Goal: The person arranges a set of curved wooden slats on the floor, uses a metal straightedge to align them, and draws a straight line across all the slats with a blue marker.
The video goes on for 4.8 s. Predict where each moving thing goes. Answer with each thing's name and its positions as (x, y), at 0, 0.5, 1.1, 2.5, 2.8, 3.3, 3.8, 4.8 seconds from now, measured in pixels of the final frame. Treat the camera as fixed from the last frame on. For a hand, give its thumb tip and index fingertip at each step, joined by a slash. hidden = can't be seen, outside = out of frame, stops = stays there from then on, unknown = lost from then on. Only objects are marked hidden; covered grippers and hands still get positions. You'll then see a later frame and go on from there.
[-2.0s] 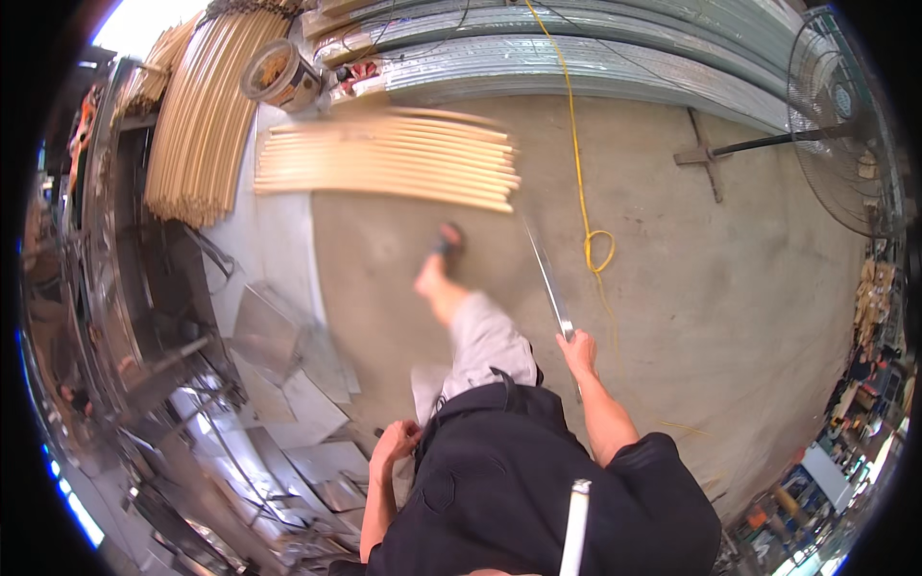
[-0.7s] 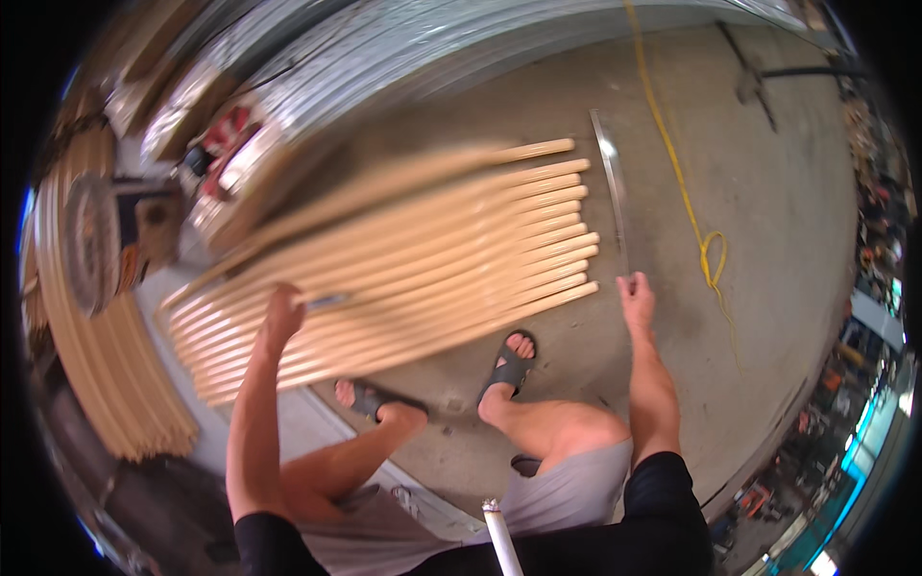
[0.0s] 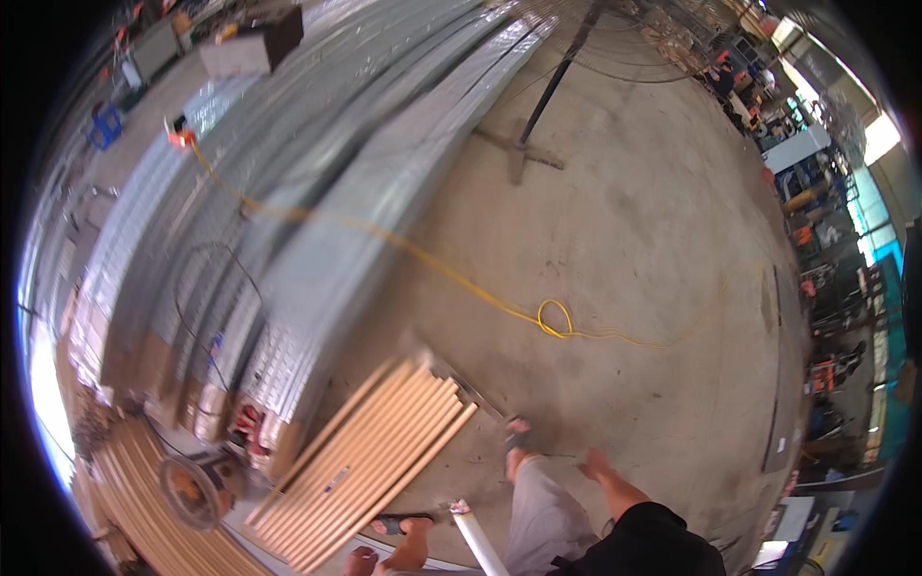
yellow extension cable: (468, 285) (468, 285) (468, 285) (426, 218) (433, 205) (452, 174) (441, 165) (442, 163)
orange power socket block: (182, 137) (182, 137) (182, 137) (182, 137) (205, 138) (242, 140) (249, 199) (247, 230)
white power strip with black cord: hidden hidden hidden (266, 138) (337, 140) (404, 158) (400, 166) hidden
left hand: (378, 553)/(375, 548) (462, 472)/(456, 474) (445, 286)/(442, 294) (541, 269)/(544, 272) (539, 279)/(542, 282) (514, 282)/(518, 287) (489, 255)/(492, 263) (399, 205)/(399, 214)
right hand: (571, 465)/(586, 450) (636, 322)/(636, 325) (571, 195)/(574, 196) (332, 81)/(331, 92) (416, 99)/(419, 106) (480, 166)/(477, 168) (526, 181)/(525, 183) (521, 169)/(521, 173)

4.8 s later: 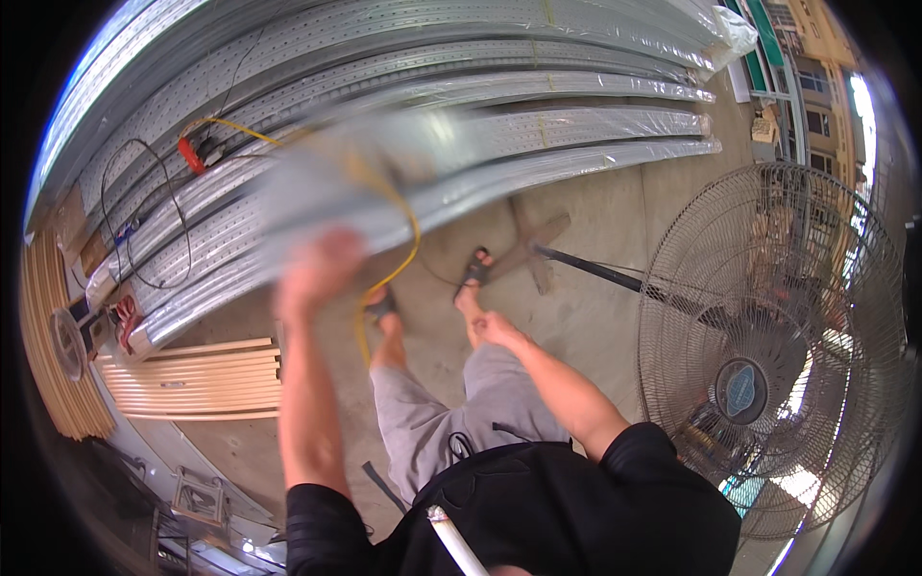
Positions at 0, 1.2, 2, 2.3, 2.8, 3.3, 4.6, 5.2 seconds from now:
yellow extension cable: (413, 248) (413, 248) (393, 252) (398, 233) (391, 234) (398, 240) (386, 156) (402, 216)
orange power socket block: (192, 154) (192, 154) (192, 154) (192, 154) (192, 154) (207, 135) outside outside
left hand: (331, 265)/(328, 266) (351, 425)/(355, 423) (364, 402)/(367, 397) (388, 413)/(390, 411) (357, 415)/(359, 413) (363, 437)/(368, 435) (275, 407)/(286, 414) (500, 449)/(505, 443)
right hand: (471, 324)/(471, 322) (407, 293)/(401, 289) (429, 283)/(427, 271) (439, 265)/(437, 255) (325, 203)/(323, 199) (213, 144)/(220, 134) outside (426, 186)/(432, 186)

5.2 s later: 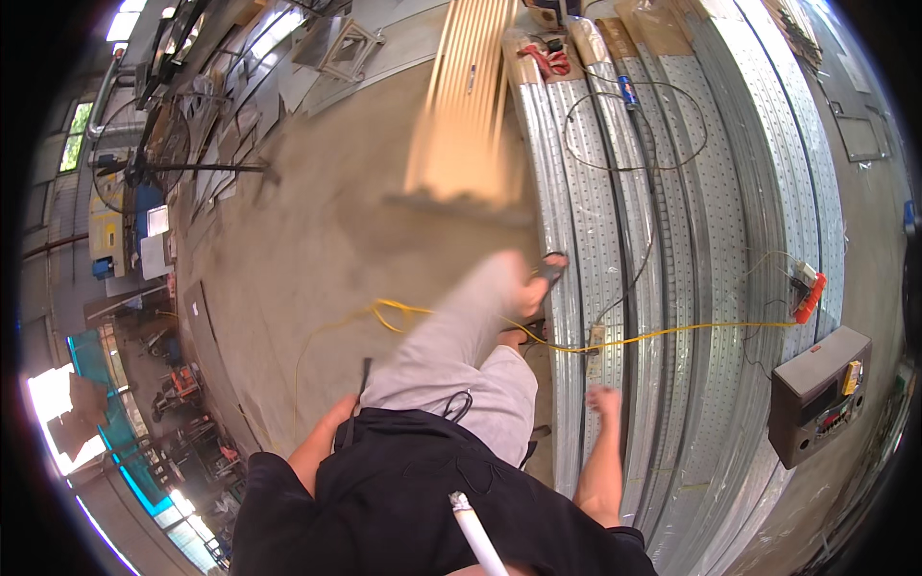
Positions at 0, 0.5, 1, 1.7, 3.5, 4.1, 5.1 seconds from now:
metal straightedge: (461, 210) (461, 210) (461, 210) (461, 210) (461, 210) (455, 231) (468, 221)
curved wooden slat: hidden hidden (533, 91) (533, 91) (533, 91) (533, 91) (526, 119)
left hand: (366, 400)/(368, 403) (322, 338)/(330, 340) (306, 272)/(311, 273) (293, 124)/(294, 136) (355, 94)/(358, 94) (434, 20)/(440, 17) (523, 71)/(533, 72)
right hand: (591, 385)/(589, 388) (567, 381)/(565, 383) (419, 365)/(423, 371) (440, 208)/(445, 213) (409, 175)/(410, 182) (451, 234)/(451, 245) (462, 222)/(463, 231)

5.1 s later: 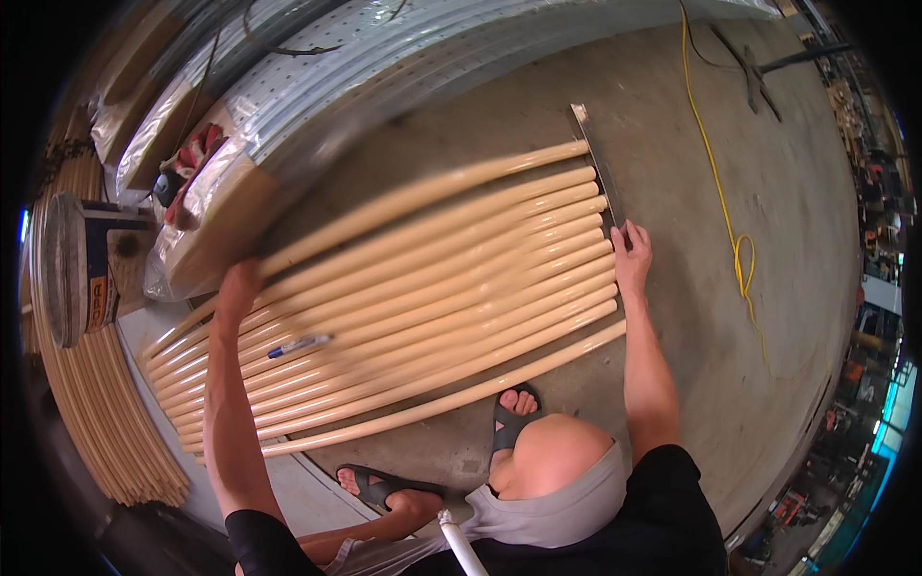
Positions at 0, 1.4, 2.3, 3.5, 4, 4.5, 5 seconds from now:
curved wooden slat: (360, 220) (343, 217) (345, 203) stops
curved wooden slat: (372, 252) (372, 252) (370, 225) (350, 218) stops
curved wooden slat: (379, 269) (379, 269) (379, 269) (366, 245) (355, 234) stops
curved wooden slat: (386, 287) (386, 287) (386, 287) (386, 287) (386, 287) (378, 262) (357, 254)
left hand: (267, 277)/(262, 260) (278, 289)/(277, 271) (281, 283)/(281, 273) (304, 287)/(309, 281) (327, 304)/(324, 292) (325, 298)/(324, 282) (322, 293)/(320, 282)

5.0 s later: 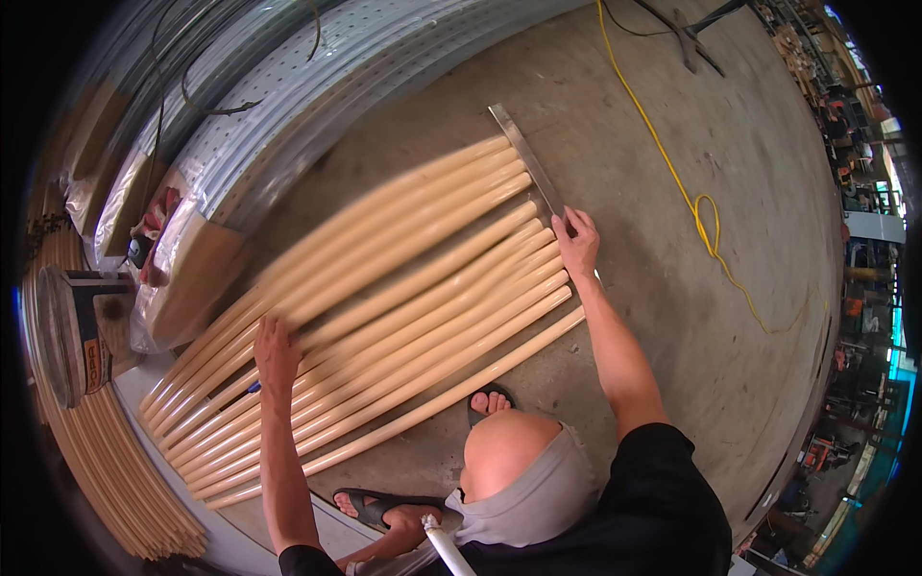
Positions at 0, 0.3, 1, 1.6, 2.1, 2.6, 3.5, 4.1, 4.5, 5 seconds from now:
metal straightedge: (555, 202) (559, 204) (564, 193) (559, 202) (559, 204) (552, 201) (599, 215) (605, 221) (562, 164) (191, 148)
curved wooden slat: (359, 314) (355, 314) (303, 325) (340, 312) (341, 314) (333, 314) (323, 316) (327, 319) (319, 332) (319, 332)
left hand: (289, 327)/(286, 317) (296, 325)/(295, 316) (311, 343)/(304, 329) (339, 325)/(333, 313) (335, 323)/(329, 314) (319, 332)/(312, 324) (285, 361)/(285, 364) (292, 368)/(295, 371) (302, 356)/(301, 360) (306, 344)/(311, 345)
right hand: (556, 218)/(566, 208) (559, 217)/(570, 208) (565, 212)/(575, 202) (562, 212)/(572, 202) (561, 215)/(570, 204) (556, 214)/(568, 201) (597, 225)/(604, 223) (599, 233)/(607, 221) (565, 187)/(565, 167) (221, 142)/(211, 136)

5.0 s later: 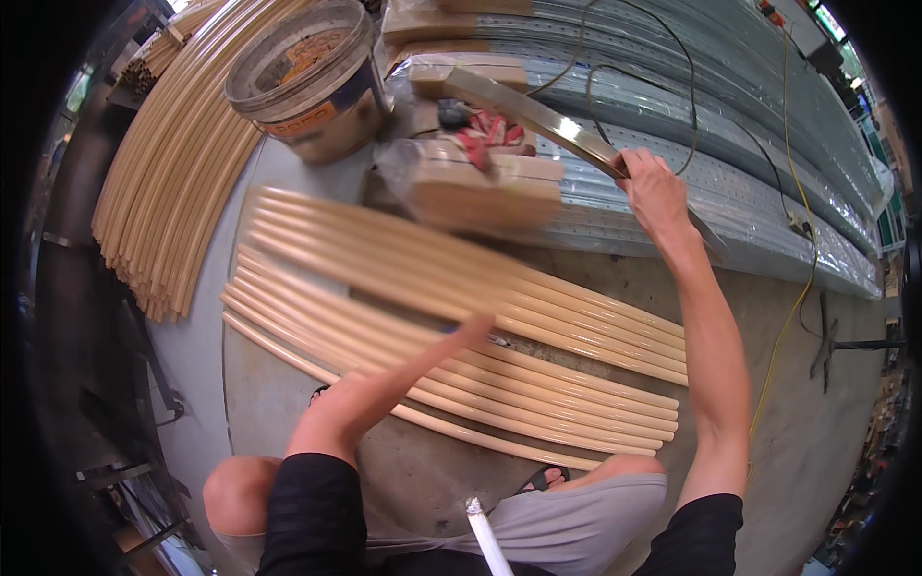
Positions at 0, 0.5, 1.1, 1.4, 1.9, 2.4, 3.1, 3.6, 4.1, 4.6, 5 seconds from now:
metal straightedge: (598, 151) (518, 166) (541, 168) stops
blue marker: (498, 340) (456, 334) (262, 387) hidden hidden hidden hidden hidden hidden hidden hidden
curved wooden slat: (468, 248) (468, 248) (466, 252) (483, 263) (519, 265) (551, 255) (644, 477) (683, 437) (672, 418) (670, 423) (668, 446)
curved wooden slat: (464, 264) (464, 264) (464, 264) (464, 264) (464, 264) (464, 264) (464, 264) (544, 303) (530, 371) (511, 376) (520, 376)
curved wooden slat: (458, 279) (458, 279) (458, 279) (458, 279) (458, 279) (458, 279) (458, 279) (538, 317) (523, 382) (504, 388) (510, 388)
curved wooden slat: (452, 294) (452, 294) (452, 294) (452, 294) (452, 294) (452, 294) (452, 294) (516, 321) (490, 390) (490, 390) hidden
left hand: (484, 331)/(484, 334) (508, 340)/(511, 335) (258, 388)/(258, 382) (253, 389)/(248, 383) (250, 326)/(245, 306) (297, 250)/(304, 211) (567, 318)/(609, 302) (528, 347)/(542, 288) (514, 407)/(532, 360) (484, 393)/(519, 364) (467, 367)/(485, 338)
right hand: (622, 182)/(622, 170) (541, 183)/(537, 166) (534, 274)/(541, 272) (533, 292)/(535, 284) (511, 272)/(522, 270) (523, 263)/(538, 257) (634, 550)/(648, 545) (665, 502)/(676, 499) (668, 485)/(680, 479) (662, 472)/(680, 462) (528, 418)/(546, 395)

